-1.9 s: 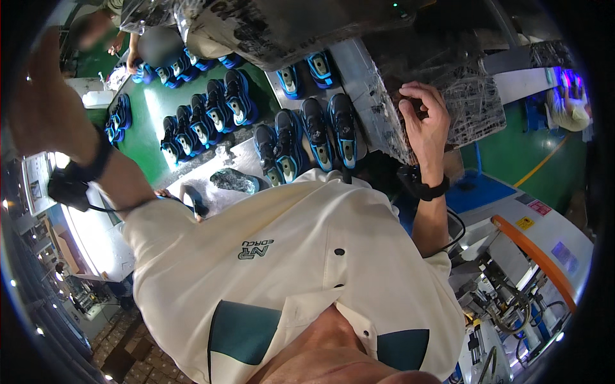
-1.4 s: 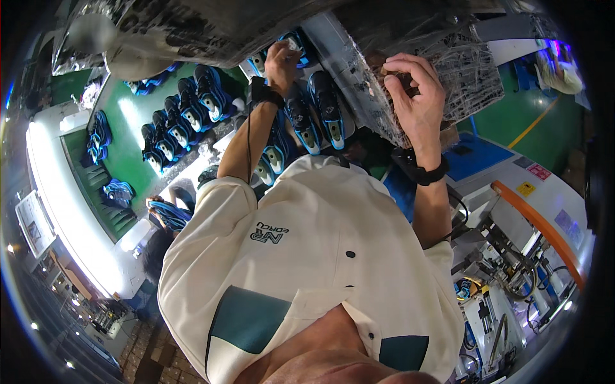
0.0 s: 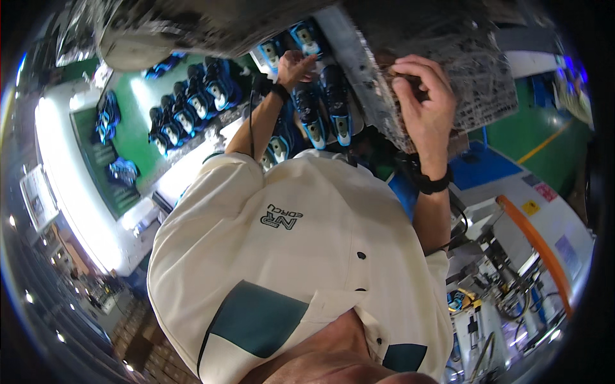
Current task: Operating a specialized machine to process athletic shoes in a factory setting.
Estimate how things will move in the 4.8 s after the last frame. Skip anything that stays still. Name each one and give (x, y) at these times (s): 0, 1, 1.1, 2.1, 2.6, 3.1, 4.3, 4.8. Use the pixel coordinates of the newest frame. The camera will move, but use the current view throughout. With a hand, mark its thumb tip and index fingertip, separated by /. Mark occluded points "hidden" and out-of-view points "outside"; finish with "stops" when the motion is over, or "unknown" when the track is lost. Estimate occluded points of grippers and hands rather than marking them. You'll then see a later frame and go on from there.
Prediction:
small white scrap: hidden (265, 99) (269, 103) (306, 153) (291, 126) (142, 98) hidden hidden
left hand: (310, 56)/(303, 60) (251, 104)/(259, 101) (254, 109)/(262, 106) (309, 153)/(312, 142) (290, 131)/(294, 114) (144, 113)/(140, 99) unknown
right hand: (401, 80)/(401, 70) (339, 120)/(336, 108) (323, 133)/(319, 119) (312, 160)/(310, 155) (296, 137)/(297, 130) (365, 122)/(360, 105) unknown

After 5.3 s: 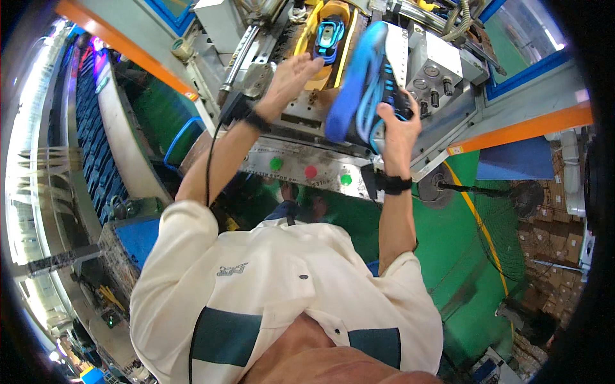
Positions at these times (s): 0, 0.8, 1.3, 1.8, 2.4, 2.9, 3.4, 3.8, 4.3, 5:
black and blue athletic shoe: (329, 39) (255, 89) (201, 202) (217, 312) (221, 333) (220, 335) (223, 338) stops
black and blue athletic shoe: (370, 86) (339, 40) (320, 42) (320, 42) (320, 42) (320, 42) (320, 42) (320, 42) (320, 42) (331, 42)
black and blue athletic shoe: hidden hidden hidden hidden hidden hidden hidden (135, 246) (343, 108) (428, 74)
left hand: (319, 62)/(310, 60) (226, 117)/(230, 107) (195, 228)/(197, 225) (224, 330)/(226, 325) (223, 328)/(229, 333) (222, 331)/(229, 335) (142, 322)/(138, 303) (144, 252)/(143, 229) (322, 109)/(319, 87) (328, 42)/(319, 41)
right hand: (379, 105)/(397, 92) (336, 25)/(354, 19) (278, 103)/(275, 98) (261, 141)/(259, 138) (65, 303)/(61, 301) (90, 350)/(91, 360) unknown

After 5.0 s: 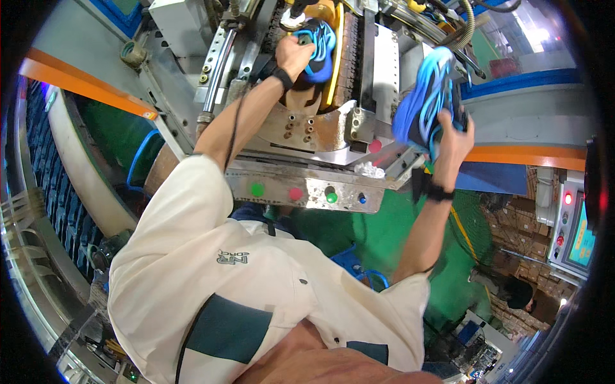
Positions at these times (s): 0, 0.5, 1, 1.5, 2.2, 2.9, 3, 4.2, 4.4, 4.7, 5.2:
black and blue athletic shoe: (318, 50) (166, 177) (189, 270) (219, 347) (204, 362) (194, 360) (194, 360) hidden hidden hidden hidden
black and blue athletic shoe: (430, 104) (308, 49) (320, 47) (320, 47) (320, 47) (320, 47) (320, 47) (320, 47) (318, 47) (314, 46) (272, 93)
black and blue athletic shoe: hidden hidden hidden hidden outside outside outside (199, 213) (338, 130) (411, 131) (351, 46)
black and blue athletic shoe: hidden hidden hidden (219, 364) (219, 364) (205, 365) (205, 365) hidden hidden hidden hidden
left hand: (313, 48)/(301, 46) (148, 220)/(143, 206) (190, 294)/(187, 291) (230, 359)/(231, 357) (206, 365)/(211, 367) (204, 362)/(211, 367) (203, 362)/(210, 367) (220, 250)/(182, 206) (301, 143)/(290, 110) (326, 48)/(303, 41) (243, 103)/(247, 98)
right hand: (441, 109)/(454, 105) (306, 30)/(324, 22) (240, 170)/(235, 166) (160, 182)/(157, 177) unknown

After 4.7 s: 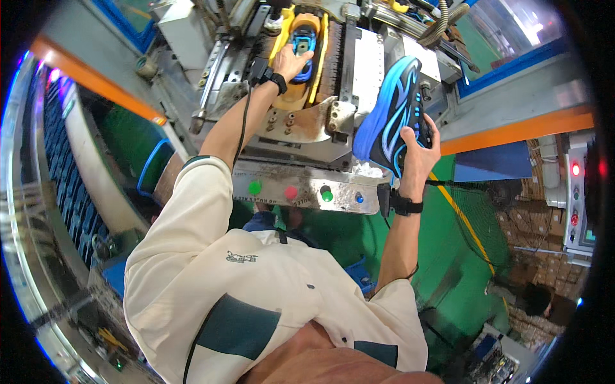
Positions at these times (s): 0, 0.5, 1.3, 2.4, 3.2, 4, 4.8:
black and blue athletic shoe: (303, 53) (258, 90) (199, 274) (208, 351) (211, 356) stops
black and blue athletic shoe: (392, 115) (338, 50) (297, 57) stops
left hand: (313, 53)/(294, 49) (234, 100)/(238, 97) (203, 291)/(203, 288) (214, 344)/(219, 349) outside outside unknown
right hand: (405, 128)/(422, 116) (332, 33)/(353, 31) (237, 176)/(235, 172) (75, 342)/(73, 340) (116, 300)/(103, 298) (113, 301)/(102, 294) (115, 296)/(103, 294)

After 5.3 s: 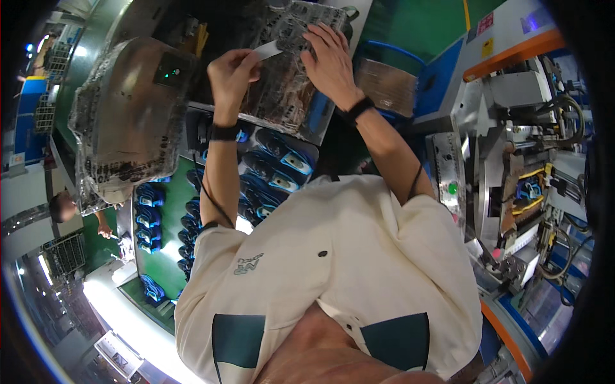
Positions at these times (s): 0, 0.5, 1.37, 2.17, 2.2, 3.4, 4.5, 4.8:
strip of whitish tape: (267, 50) hidden hidden hidden hidden (276, 21) stops
left hand: (255, 53)/(255, 54) (249, 12)/(250, 15) (319, 53)/(287, 30) (306, 89)/(314, 55) (306, 89)/(314, 55) (325, 84)/(314, 73) (249, 194)/(232, 200) (264, 192)/(247, 192)
right hand: (306, 53)/(308, 35) (348, 119)/(350, 99) (443, 214)/(445, 204) (434, 181)/(433, 171) (432, 180)/(431, 171) outside (299, 4)/(301, 3) (302, 2)/(305, 3)

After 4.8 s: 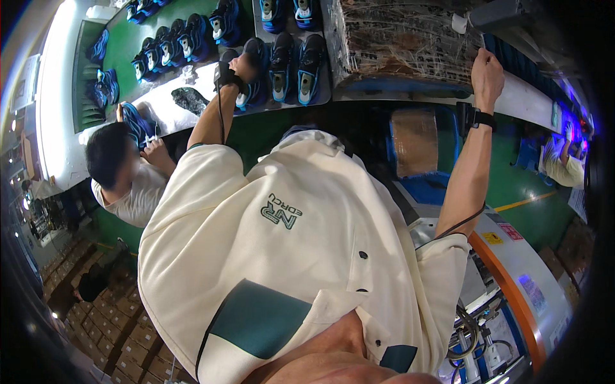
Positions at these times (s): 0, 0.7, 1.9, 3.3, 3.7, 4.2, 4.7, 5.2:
black and blue athletic shoe: hidden hidden hidden (445, 37) (448, 40) (438, 21) (464, 24) (376, 336)
left hand: (260, 70)/(249, 54) (287, 78)/(288, 61) unknown
right hand: (483, 48)/(481, 50) (483, 51)/(483, 54) (474, 50)/(473, 59) (419, 60)/(466, 48) (420, 61)/(469, 50) (437, 20)/(487, 1) (447, 62)/(486, 59) (355, 337)/(369, 343)

